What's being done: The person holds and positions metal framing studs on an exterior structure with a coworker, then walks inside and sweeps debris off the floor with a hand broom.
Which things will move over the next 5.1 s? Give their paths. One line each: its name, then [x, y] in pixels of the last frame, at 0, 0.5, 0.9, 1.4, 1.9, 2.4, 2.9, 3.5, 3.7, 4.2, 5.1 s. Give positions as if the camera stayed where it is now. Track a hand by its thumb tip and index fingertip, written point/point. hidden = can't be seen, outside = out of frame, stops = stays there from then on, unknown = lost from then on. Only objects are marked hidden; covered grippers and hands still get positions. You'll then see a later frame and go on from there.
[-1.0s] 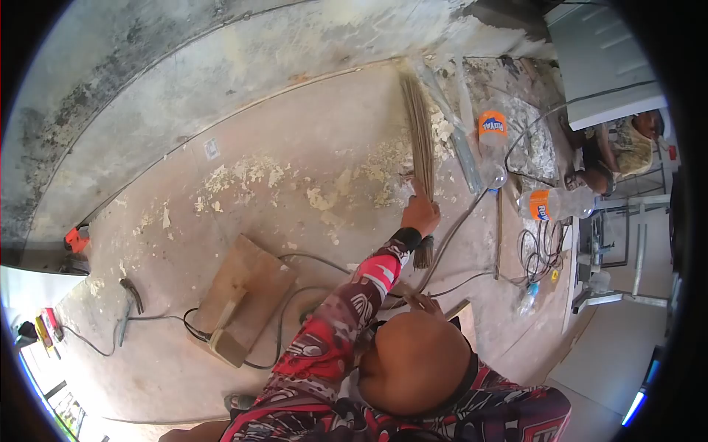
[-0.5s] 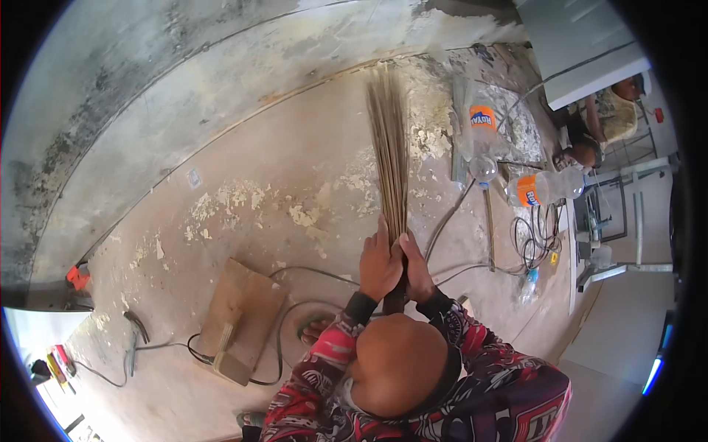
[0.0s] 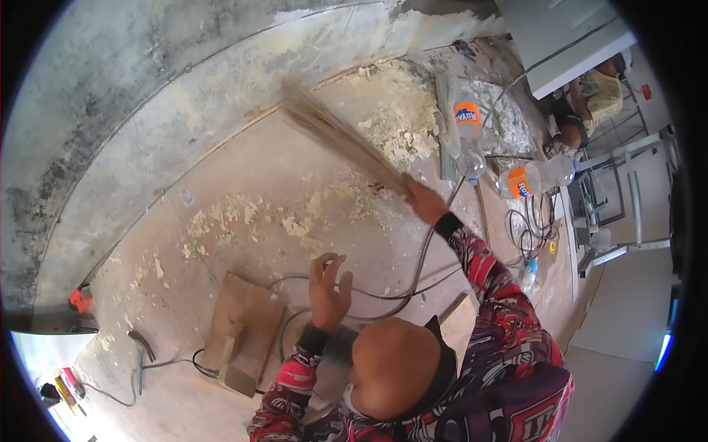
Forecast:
stick hand broom: [360, 151] [456, 112] [455, 119] [356, 238] [445, 152] [368, 164] [442, 120] [220, 250] [180, 257] [173, 320] [303, 232]
small wooden stool: [241, 331] [241, 331] [241, 331] [241, 331] [241, 331] [241, 331] [241, 331] [241, 331] [247, 341] [249, 373] [243, 370]
left hand: [344, 275]/[343, 257] [324, 290]/[322, 272] [319, 287]/[317, 271] [320, 282]/[319, 267] [318, 285]/[318, 272] [310, 285]/[308, 272] [307, 294]/[301, 280] [232, 326]/[219, 300] [264, 309]/[255, 286] [238, 347]/[226, 333] [237, 347]/[228, 331]
right hand: [404, 195]/[407, 170] [469, 143]/[476, 135] [467, 158]/[474, 149] [414, 284]/[415, 254] [453, 195]/[463, 183] [411, 206]/[413, 183] [450, 161]/[453, 155] [281, 283]/[273, 253] [241, 284]/[228, 254] [222, 319]/[196, 304] [372, 288]/[360, 267]

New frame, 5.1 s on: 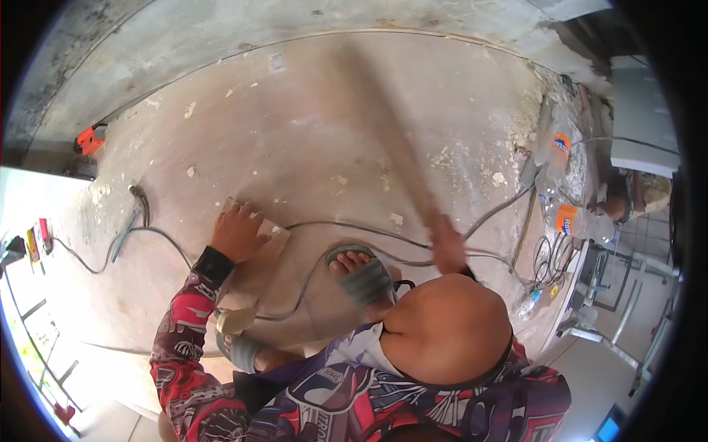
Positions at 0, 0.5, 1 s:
stick hand broom: [395, 149] [504, 182] [366, 121]
right hand: [434, 234]/[435, 209] [497, 240]/[510, 222] [431, 177]/[425, 149]

